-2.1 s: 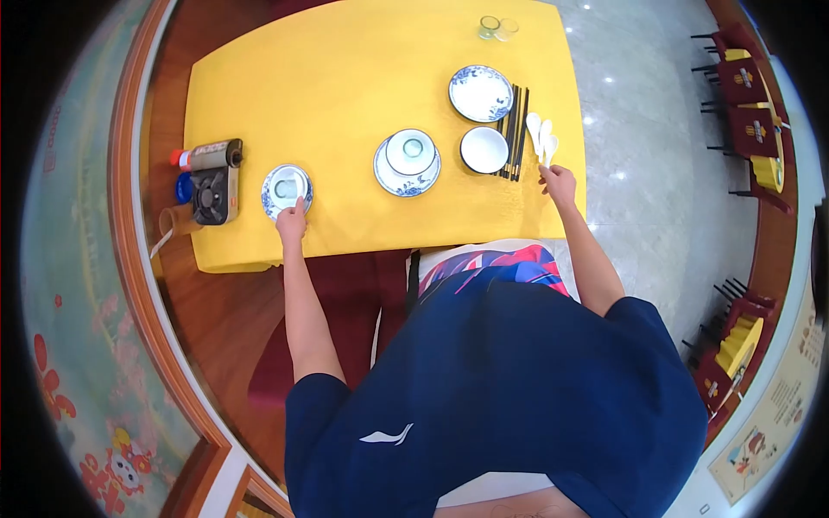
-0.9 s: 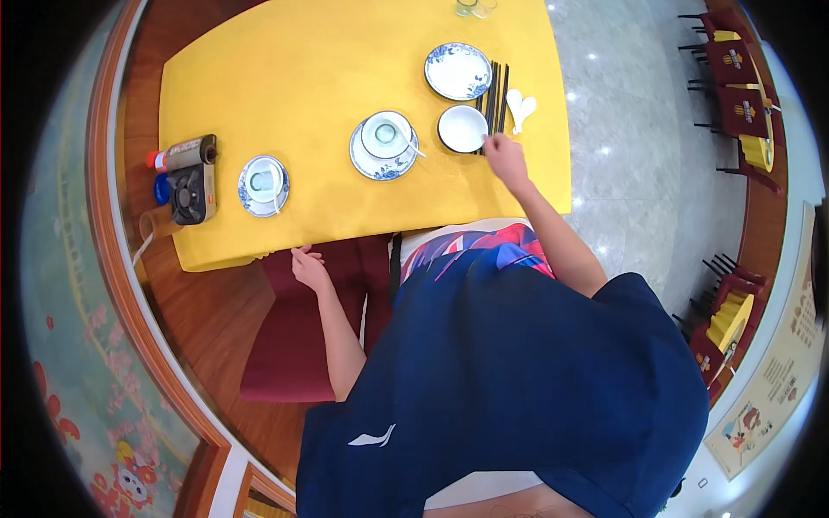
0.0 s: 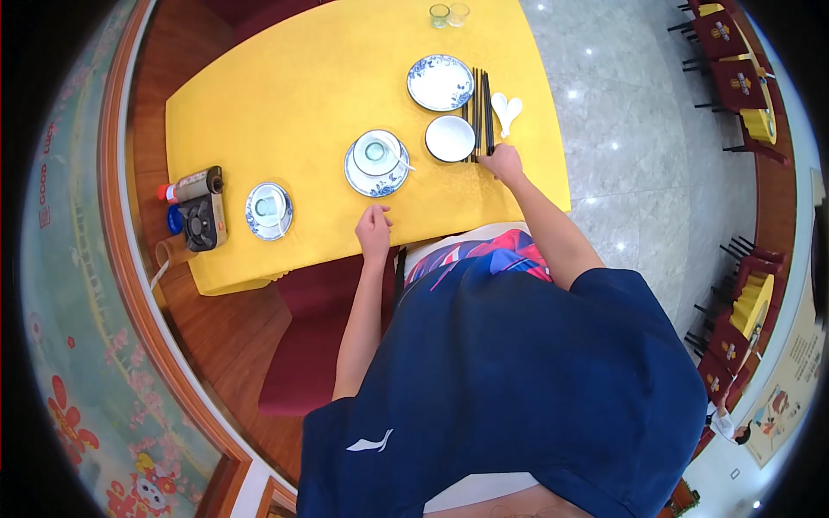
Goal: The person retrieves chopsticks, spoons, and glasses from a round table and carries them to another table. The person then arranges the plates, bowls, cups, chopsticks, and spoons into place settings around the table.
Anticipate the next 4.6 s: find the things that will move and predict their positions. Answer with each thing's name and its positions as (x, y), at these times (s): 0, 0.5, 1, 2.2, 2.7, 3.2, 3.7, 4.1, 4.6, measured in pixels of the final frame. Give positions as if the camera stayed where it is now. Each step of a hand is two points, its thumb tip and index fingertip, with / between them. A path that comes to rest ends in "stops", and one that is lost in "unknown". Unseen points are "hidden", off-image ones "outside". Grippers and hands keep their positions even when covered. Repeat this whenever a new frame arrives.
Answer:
pair of black chopsticks: (488, 113) (486, 167) (455, 134) (240, 228) (255, 218) stops
black chopstick: hidden hidden (448, 137) (239, 226) (256, 212) (250, 216) (313, 210) (352, 185) (358, 174)
black chopstick: hidden hidden hidden hidden hidden hidden (478, 117) (479, 115) (489, 148)
left hand: (376, 206)/(387, 210) (464, 185)/(468, 191) (465, 164)/(481, 161) (246, 225)/(249, 228) (259, 220)/(255, 223) (249, 221)/(247, 222) (312, 218)/(310, 216) (351, 185)/(348, 187) (354, 175)/(352, 178)
right hand: (482, 157)/(495, 163) (490, 205)/(495, 215) (465, 223)/(477, 226) (378, 233)/(382, 223) (455, 208)/(459, 208) (457, 211)/(460, 213) (486, 160)/(494, 164) (478, 145)/(486, 151) (490, 178)/(494, 183)

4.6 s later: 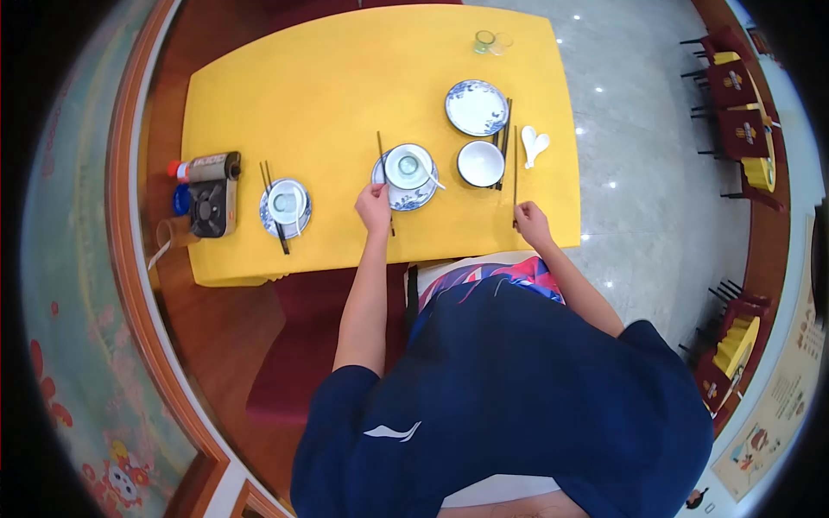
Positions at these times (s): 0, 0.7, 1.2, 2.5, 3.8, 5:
black chopstick: (516, 177) (410, 185) (391, 186) stops
left hand: (385, 184)/(381, 187) (411, 192)/(416, 189) (381, 197)/(376, 201) (389, 204)/(379, 199) (587, 244)/(591, 247) (489, 92)/(491, 91)
right hand: (515, 206)/(517, 211) (424, 235)/(427, 234) (532, 164)/(529, 163) (502, 178)/(510, 188) (639, 235)/(635, 237) (645, 103)/(641, 104)

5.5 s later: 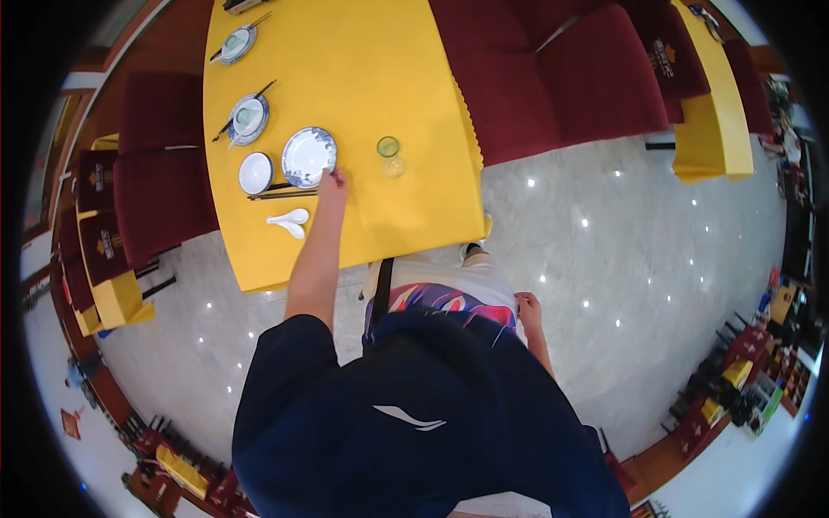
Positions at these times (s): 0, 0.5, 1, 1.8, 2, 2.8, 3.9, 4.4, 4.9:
blue-patterned white plate: (308, 157) (307, 140) (350, 83) (366, 93) (365, 92) (380, 99) outside stops
blue-patterned white plate: (308, 159) (308, 142) (351, 85) (367, 94) (367, 94) (383, 103) (377, 119) stops
left hand: (321, 168)/(331, 168) (319, 148)/(327, 152) (351, 102)/(354, 114) (359, 114)/(351, 122) (358, 114)/(350, 124) (366, 128)/(359, 133) outside/(349, 3) (444, 133)/(441, 133) (426, 215)/(417, 220)
right hand: (519, 296)/(515, 296) (588, 252)/(583, 253) (598, 203)/(595, 207) (404, 47)/(402, 48) (378, 72)/(374, 66) (397, 79)/(387, 74) outside (398, 59)/(391, 57) (368, 155)/(353, 151)

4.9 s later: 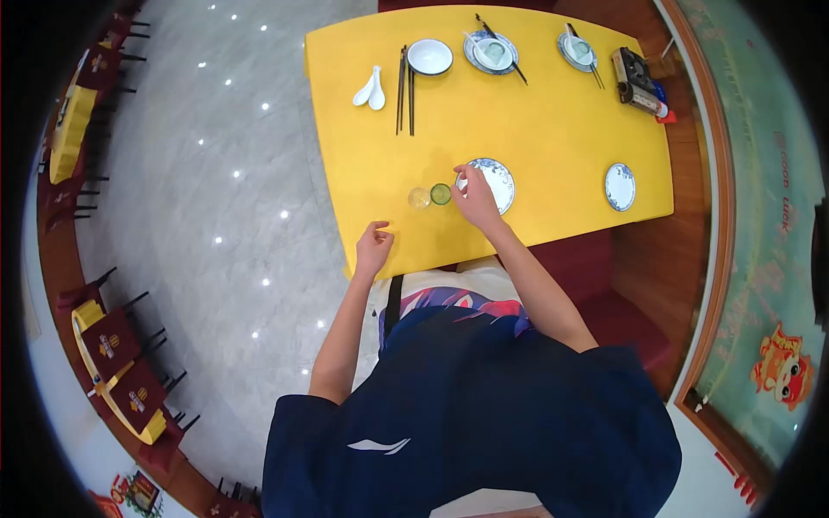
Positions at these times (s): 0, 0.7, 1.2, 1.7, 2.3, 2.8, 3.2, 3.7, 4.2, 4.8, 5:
white bowl with dark rim: (429, 57) (434, 63) (514, 217) (581, 204) (629, 183) stops
white bowl with dark rim: (429, 61) (433, 66) (510, 219) (532, 217) (500, 190) stops
small green glass: (440, 194) (440, 194) (440, 194) (440, 194) (440, 194) (440, 194) (440, 194) (443, 197) (549, 195) (656, 193) (637, 186)
small clear glass: (420, 198) (420, 198) (420, 198) (420, 198) (420, 198) (420, 198) (420, 198) (420, 198) (427, 203) (443, 197) (493, 199)
left hand: (392, 236)/(386, 226) (361, 307)/(359, 302) (492, 185)/(501, 185) (530, 187)/(537, 193) (492, 173)/(488, 171) (486, 169)/(486, 166) (485, 171)/(479, 166) (423, 244)/(417, 225) (424, 216)/(422, 190) (460, 205)/(451, 189) (503, 204)/(496, 188)
right hand: (454, 186)/(459, 171) (441, 73)/(445, 78) (527, 221)/(524, 221) (591, 207)/(591, 205) (630, 192)/(628, 196) (635, 203)/(628, 206) (600, 229)/(594, 229) (453, 203)/(438, 182) (549, 201)/(544, 197) (654, 188)/(657, 191) (632, 187)/(643, 187)

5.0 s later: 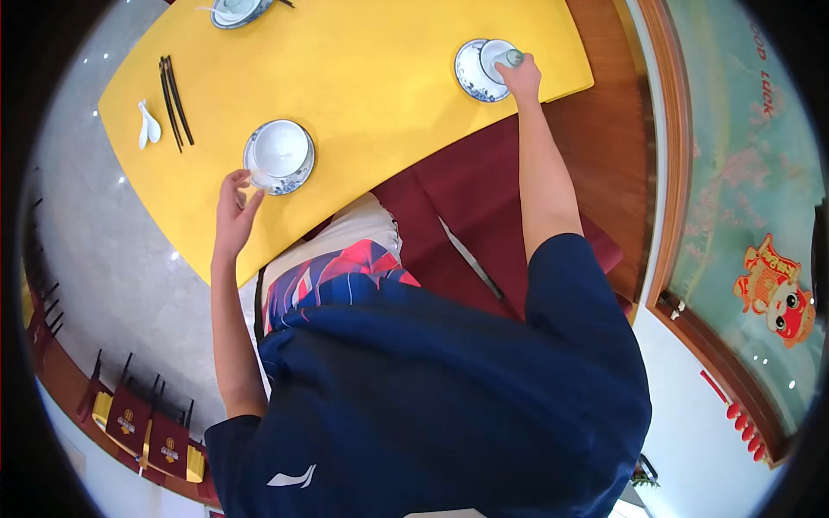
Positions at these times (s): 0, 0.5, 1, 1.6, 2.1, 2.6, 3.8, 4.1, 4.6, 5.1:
small clear glass: (260, 181) (276, 161) (278, 150) (260, 169) stops
pair of black chopsticks: (180, 102) (180, 102) (180, 102) (167, 91) (179, 99) (199, 288) (219, 302) (222, 300) (456, 91) (466, 68)
pair of black chopsticks: (170, 105) (170, 105) (170, 105) (162, 92) (179, 96) (197, 278) (182, 256) (182, 243) (122, 283) (151, 261)
left hand: (259, 190)/(248, 174) (284, 170)/(275, 145) (291, 157)/(271, 135) (183, 129)/(168, 129) (188, 146)/(188, 148) (207, 314)/(214, 324) (188, 297)/(196, 293) (183, 294)/(193, 288) (149, 318)/(162, 322) (172, 308)/(184, 319)
right hand: (496, 64)/(519, 59) (495, 66)/(513, 49) (477, 151)/(494, 132) (412, 323)/(422, 313) (372, 318)/(377, 309) (214, 225)/(220, 216) (252, 269)/(252, 273) (262, 270)/(257, 270) (486, 141)/(473, 131) (493, 114)/(484, 108)

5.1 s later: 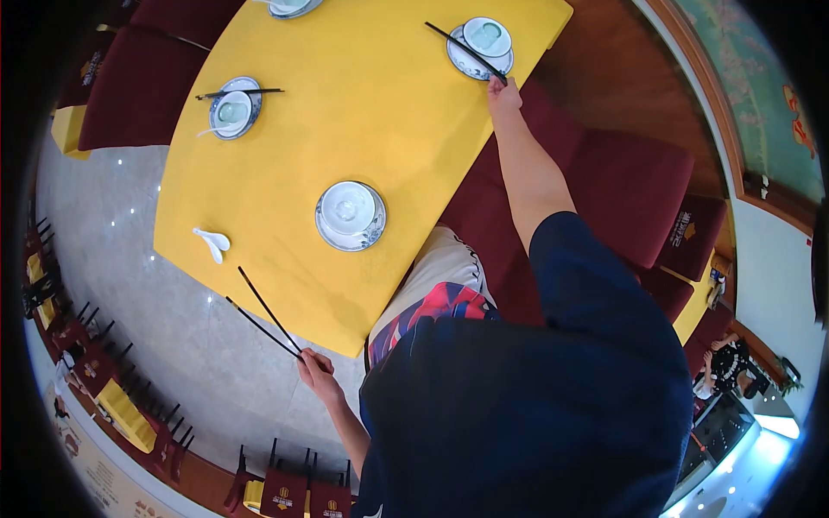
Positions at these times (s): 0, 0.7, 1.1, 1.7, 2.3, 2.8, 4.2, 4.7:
pair of black chopsticks: (268, 320) (353, 317) (357, 285) (354, 249) (344, 233) (335, 224) (332, 233) (332, 233)
white ceramic spoon: (216, 240) (216, 240) (216, 240) (216, 240) (216, 240) (216, 240) (366, 287) (498, 88)
white ceramic spoon: (214, 250) (214, 250) (214, 250) (214, 250) (214, 250) (214, 250) (359, 304) (374, 293)
left hand: (301, 353)/(315, 360) (346, 357)/(343, 377) (307, 293)/(319, 303) (298, 217)/(306, 227) (307, 212)/(299, 210) (297, 203)/(296, 201) (354, 276)/(366, 296) (377, 283)/(385, 289)
right hand: (513, 78)/(503, 77) (360, 245)/(355, 250) (395, 251)/(400, 260) (385, 256)/(382, 264) (381, 246)/(381, 251) (371, 244)/(376, 255) (380, 265)/(366, 253) (490, 100)/(489, 100)

